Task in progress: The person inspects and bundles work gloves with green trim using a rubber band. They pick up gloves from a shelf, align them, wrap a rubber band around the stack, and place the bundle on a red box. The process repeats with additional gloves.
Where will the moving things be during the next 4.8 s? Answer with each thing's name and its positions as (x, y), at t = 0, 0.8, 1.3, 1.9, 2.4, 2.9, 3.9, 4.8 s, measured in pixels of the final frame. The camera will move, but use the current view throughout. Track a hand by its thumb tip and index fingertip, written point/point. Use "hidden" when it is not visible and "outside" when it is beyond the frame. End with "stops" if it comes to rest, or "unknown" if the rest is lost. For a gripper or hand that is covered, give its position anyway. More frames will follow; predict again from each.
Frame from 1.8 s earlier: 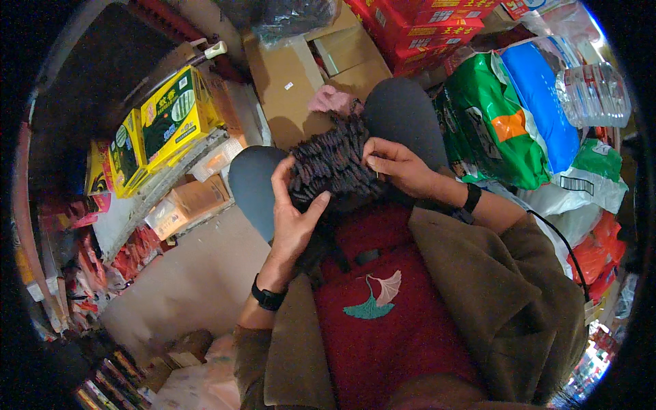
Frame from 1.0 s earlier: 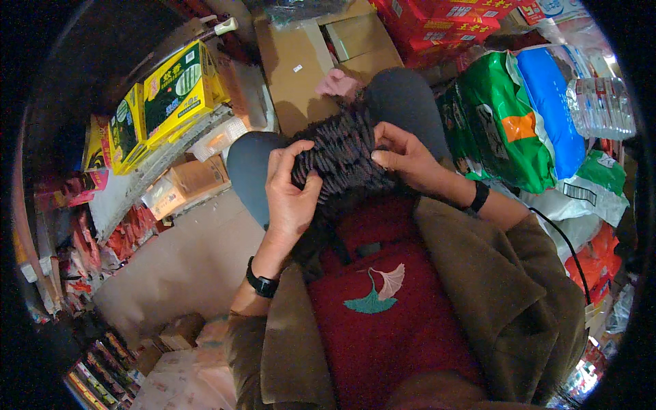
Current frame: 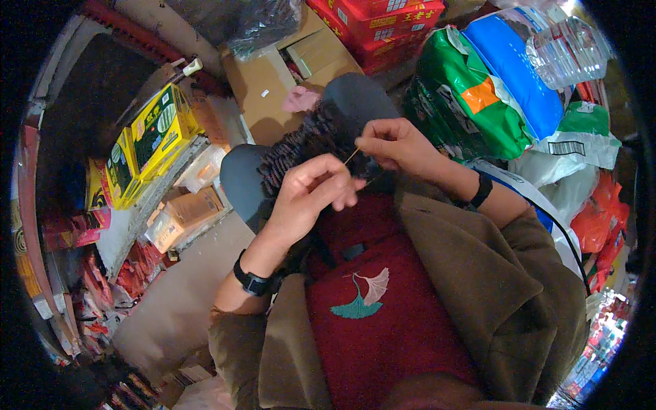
stack of dark work gloves with green trim: (302, 152) (302, 152) (302, 152) (302, 152) (302, 152) (302, 152) (304, 167) (317, 171)
yellow rubber band: (352, 156) (315, 183) (294, 165) (304, 133) (305, 133) (301, 128) (280, 151) hidden
left hand: (346, 177)/(348, 186) (276, 221)/(280, 219) (250, 192)/(250, 194) (264, 147)/(261, 149) (269, 149)/(271, 142) (270, 134)/(278, 143) (260, 180)/(260, 162) (283, 210)/(273, 192)
right hand: (356, 145)/(365, 151) (353, 144)/(367, 149) (333, 142)/(347, 144) (345, 118)/(343, 108) (339, 111)/(329, 121) (330, 115)/(323, 130) (347, 154)/(332, 132) (363, 175)/(344, 153)

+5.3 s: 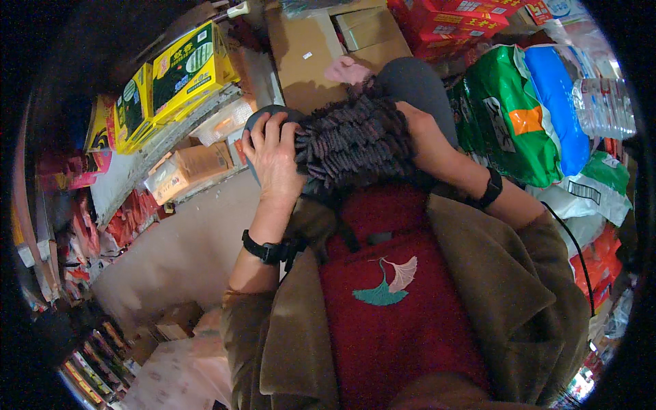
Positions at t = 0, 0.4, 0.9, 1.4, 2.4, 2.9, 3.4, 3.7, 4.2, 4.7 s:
stack of dark work gloves with green trim: (354, 141) (353, 149) (309, 160) (241, 181) (265, 200) (280, 216) (281, 228) (282, 221) (288, 219) (276, 202)
yellow rubber band: hidden hidden hidden (242, 193) (257, 193) (278, 206) (290, 203) (298, 201) (301, 205) (288, 192)
left hand: (291, 157)/(295, 126) (316, 195)/(304, 153) (269, 172)/(255, 146) (255, 178)/(227, 156) (231, 198)/(225, 175) (279, 221)/(256, 193) (274, 222)/(262, 210) (274, 223)/(261, 211) (279, 227)/(264, 214) (254, 221)/(231, 200)
right hand: (388, 136)/(379, 110) (382, 118)/(378, 106) (328, 133)/(324, 121) (299, 159)/(267, 98) (328, 205)/(282, 160) (311, 194)/(290, 186) (306, 199)/(291, 193) (305, 196)/(297, 187) (292, 192)/(284, 181) (337, 181)/(280, 132)

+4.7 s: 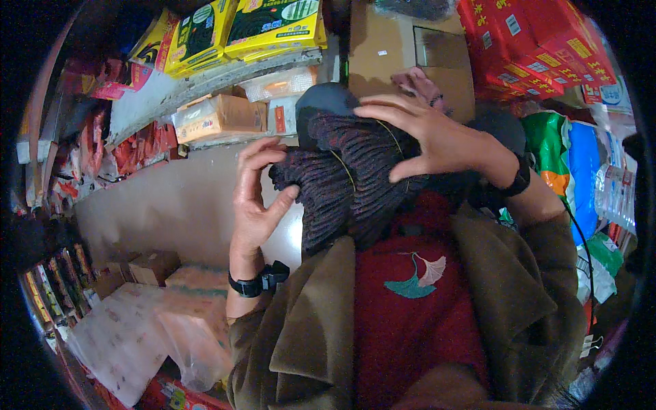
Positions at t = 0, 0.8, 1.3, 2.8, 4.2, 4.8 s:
stack of dark work gloves with green trim: (348, 174) (346, 171) (403, 111) (425, 93) (433, 89) (436, 91)
yellow rubber band: (346, 170) (357, 161) (413, 132) (429, 63) (432, 72) (435, 76)
left hand: (298, 187)/(284, 159) (306, 191)/(305, 168) (362, 144)/(352, 113) (413, 100)/(395, 71) (434, 133)/(408, 82) (429, 132)/(423, 81)
right hand: (394, 176)/(360, 112) (406, 195)/(386, 124) (450, 131)/(421, 122) (454, 103)/(422, 114) (456, 123)/(457, 104) (458, 135)/(462, 115)

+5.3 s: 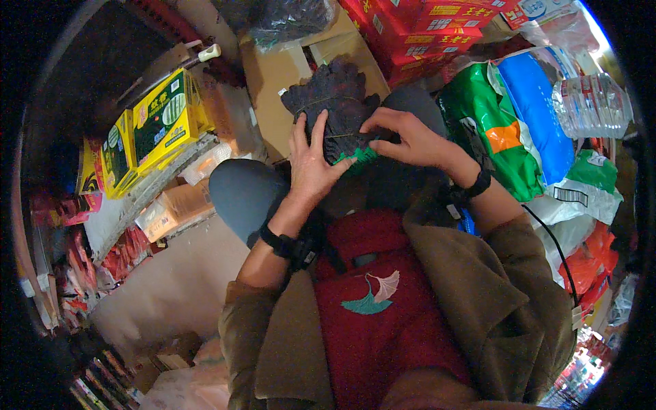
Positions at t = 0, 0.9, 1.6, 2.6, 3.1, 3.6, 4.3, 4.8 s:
left hand: (351, 159)/(326, 112) (347, 166)/(356, 135) (347, 169)/(353, 136) (345, 168)/(338, 120) (328, 158)/(312, 135) (332, 161)/(315, 155) (317, 142)/(310, 137) (307, 136)/(305, 136)
right hand: (376, 145)/(367, 131) (352, 103)/(353, 98) (340, 92)/(343, 87) (373, 147)/(372, 124) (380, 131)/(384, 113) (380, 143)/(381, 123) (374, 139)/(380, 123) (352, 158)/(347, 132)

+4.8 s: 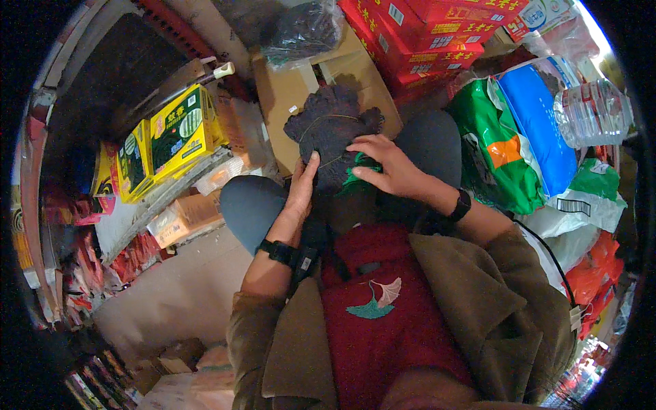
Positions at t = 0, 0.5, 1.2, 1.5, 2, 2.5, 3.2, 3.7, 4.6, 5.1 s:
stack of dark work gloves with green trim: (333, 135) (327, 140) (325, 142) (311, 144) (318, 152) (331, 134) (339, 133) (317, 161) (306, 161) (354, 94)
yellow rubber band: (330, 116) (322, 133) (306, 135) (299, 137) (297, 144) (308, 130) (297, 140) (289, 148) (298, 131) (349, 81)
left hand: (314, 153)/(313, 152) (309, 155)/(301, 144) (318, 155)/(310, 145) (298, 162)/(288, 153) (290, 168)/(305, 160) (299, 155)/(304, 142) (316, 150)/(319, 145) (271, 177)/(299, 154) (264, 173)/(282, 150) (330, 114)/(315, 76)
right hand: (356, 175)/(352, 149) (339, 204)/(326, 173) (350, 149)/(351, 136) (334, 167)/(346, 133) (355, 167)/(355, 127) (374, 182)/(389, 105) (381, 175)/(391, 110) (392, 162)/(378, 118) (361, 172)/(350, 135) (397, 140)/(409, 69)

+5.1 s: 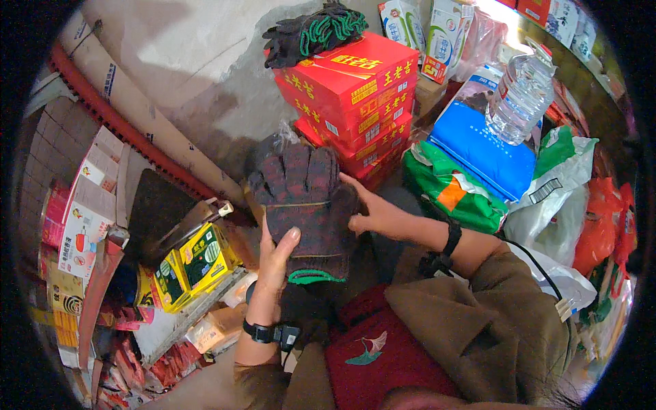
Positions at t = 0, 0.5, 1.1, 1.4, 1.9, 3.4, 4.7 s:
stack of dark work gloves with green trim: (305, 210) (332, 124) (385, 26) (376, 32) (376, 34) (405, 54) (403, 51)
yellow rubber band: (299, 203) (321, 90) hidden hidden hidden (410, 24) (408, 23)
left hand: (294, 230)/(280, 205) (297, 141)/(271, 106) (294, 214)/(297, 202) (283, 233)/(286, 224) (294, 251)/(298, 244) (337, 99)/(332, 84) (352, 58)/(354, 55)
right hand: (341, 229)/(336, 174) (370, 136)/(348, 117) (421, 18)/(399, 20) (397, 20)/(388, 26) (402, 28)/(407, 38) (429, 99)/(435, 75) (420, 86)/(430, 69)

